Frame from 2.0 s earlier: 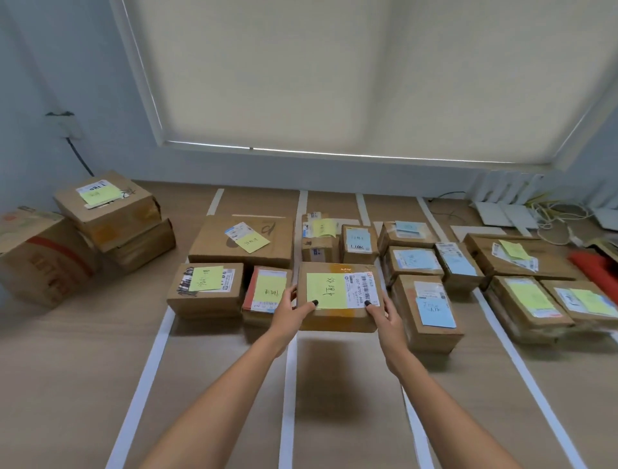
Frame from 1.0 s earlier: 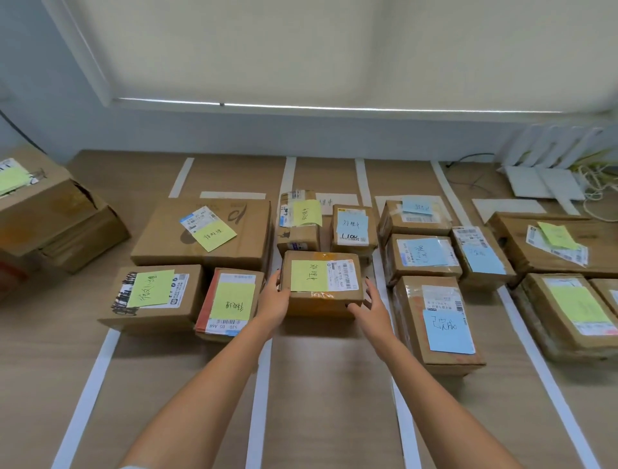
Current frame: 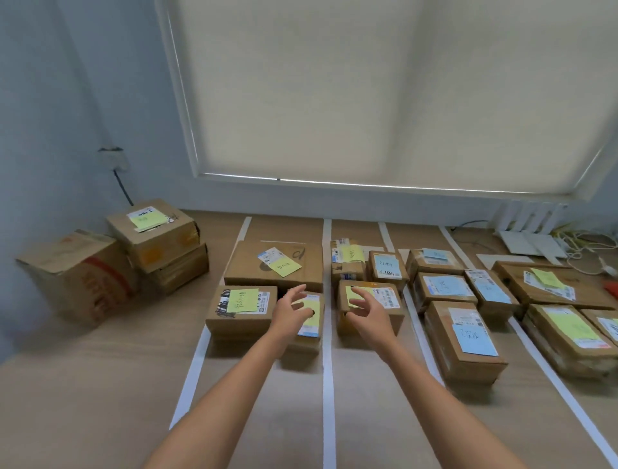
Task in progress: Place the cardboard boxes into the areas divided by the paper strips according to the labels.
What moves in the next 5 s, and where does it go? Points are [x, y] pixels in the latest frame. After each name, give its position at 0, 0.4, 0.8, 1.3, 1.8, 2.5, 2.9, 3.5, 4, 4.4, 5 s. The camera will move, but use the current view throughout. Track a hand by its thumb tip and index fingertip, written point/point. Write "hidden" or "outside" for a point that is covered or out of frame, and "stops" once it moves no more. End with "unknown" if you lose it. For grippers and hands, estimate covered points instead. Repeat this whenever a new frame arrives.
large cardboard box with red stripe and print: [79, 276] [79, 276] [79, 276] [91, 277] [92, 283] [87, 300] [174, 323] [223, 315] [225, 301] [236, 302] [244, 300]
left hand: [310, 309]/[305, 284] [166, 298]/[168, 266] [82, 287]/[85, 259] [19, 250]/[13, 237] [28, 263]/[33, 257] [2, 263]/[10, 244] [92, 293]/[106, 294] [128, 290]/[158, 285] [141, 301]/[163, 271] [143, 270]/[166, 277] [198, 286]/[211, 288]
right hand: [345, 313]/[351, 287] [213, 299]/[229, 272] [122, 293]/[143, 265] [50, 269]/[79, 252] [39, 269]/[87, 253] [54, 273]/[107, 251] [181, 294]/[211, 275] [249, 284]/[224, 296] [278, 294]/[254, 299] [292, 310]/[284, 308] [292, 299]/[276, 304]

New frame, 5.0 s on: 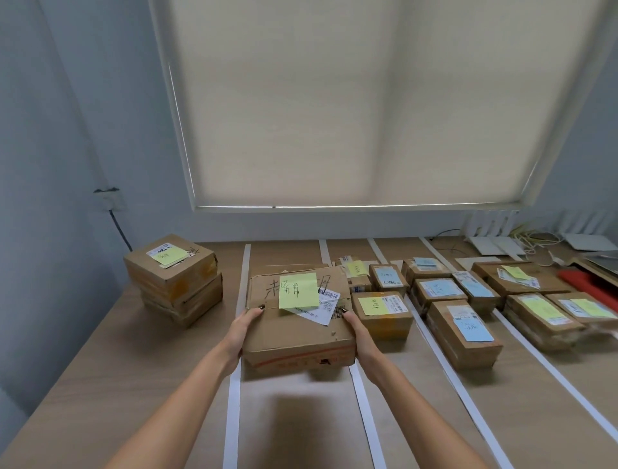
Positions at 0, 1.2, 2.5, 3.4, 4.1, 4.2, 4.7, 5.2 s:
large cardboard box with red stripe and print: [299, 317] [470, 313] [553, 369] [589, 358] stops
left hand: [263, 309]/[270, 310] [544, 304]/[526, 301] outside/[604, 343] [543, 299]/[519, 282] [406, 315]/[388, 287] [378, 318]/[363, 290] [230, 315]/[227, 290] [172, 299]/[171, 274]
right hand: [345, 310]/[330, 316] [603, 304]/[588, 299] outside [595, 309]/[588, 288] [426, 310]/[423, 279] [398, 315]/[396, 284] [244, 322]/[259, 293] [190, 303]/[208, 278]

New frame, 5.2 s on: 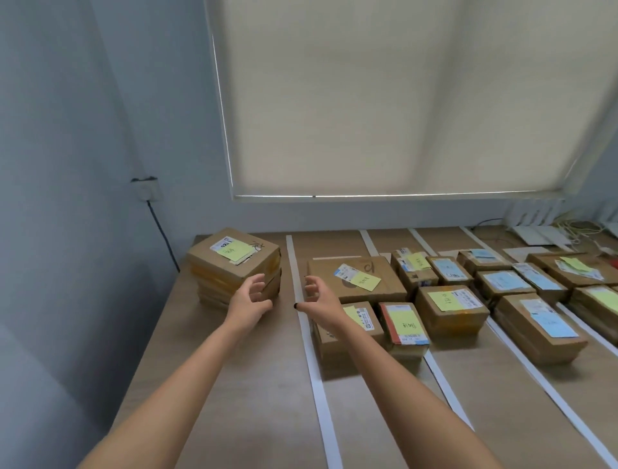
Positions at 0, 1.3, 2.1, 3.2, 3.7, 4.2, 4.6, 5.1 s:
medium cardboard box with yellow note and numbered label: [235, 260] [248, 266] [283, 279] [467, 295] [589, 309] outside outside outside
left hand: [271, 301]/[264, 274] [206, 248]/[200, 253] [239, 268]/[264, 271] [483, 291]/[466, 287] outside outside outside outside
right hand: [294, 305]/[303, 277] [282, 237]/[287, 239] [313, 290]/[329, 283] [561, 300]/[533, 282] outside outside outside outside

